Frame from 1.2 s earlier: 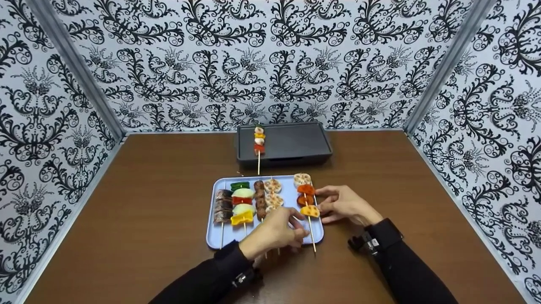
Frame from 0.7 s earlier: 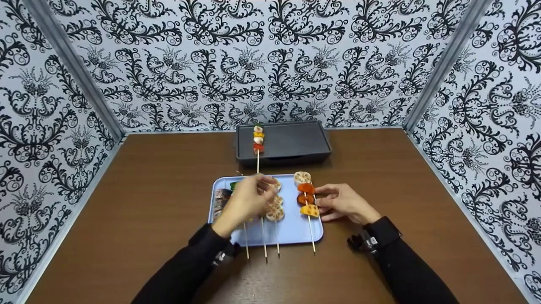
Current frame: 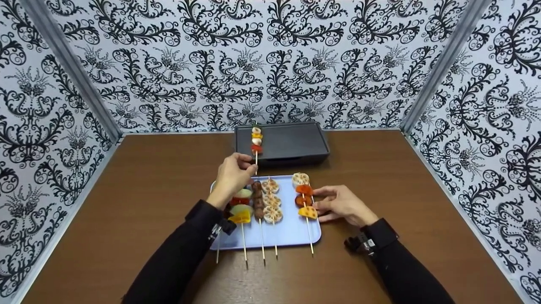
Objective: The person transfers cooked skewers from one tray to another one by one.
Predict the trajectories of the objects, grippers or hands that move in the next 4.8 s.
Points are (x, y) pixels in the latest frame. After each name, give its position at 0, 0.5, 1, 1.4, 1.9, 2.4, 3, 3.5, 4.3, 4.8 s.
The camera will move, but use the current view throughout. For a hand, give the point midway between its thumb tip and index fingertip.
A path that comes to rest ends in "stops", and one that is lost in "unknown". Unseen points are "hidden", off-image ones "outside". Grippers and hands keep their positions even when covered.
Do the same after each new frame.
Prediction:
skewer with white mushrooms and colorful peppers: (257, 146) (256, 146) (257, 146) (258, 146) (262, 145) (265, 145) (271, 152) (276, 163) (283, 190) (283, 199)
left hand: (255, 165) (258, 164) (259, 165) (260, 165) (262, 167) (265, 169) (270, 179) (274, 192) (282, 221) (285, 231)

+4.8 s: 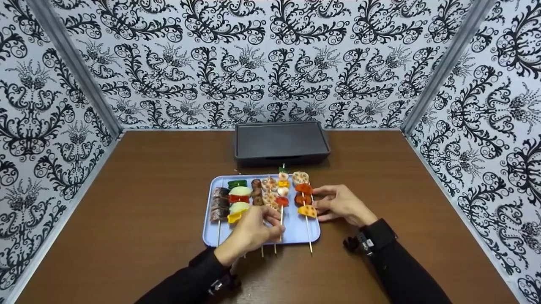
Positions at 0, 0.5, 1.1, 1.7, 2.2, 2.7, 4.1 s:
skewer with white mushrooms and colorful peppers: (282, 198) (286, 204) (287, 206) stops
left hand: (284, 229) (288, 235) (291, 235) (294, 236) (293, 236) (290, 230) (268, 206)

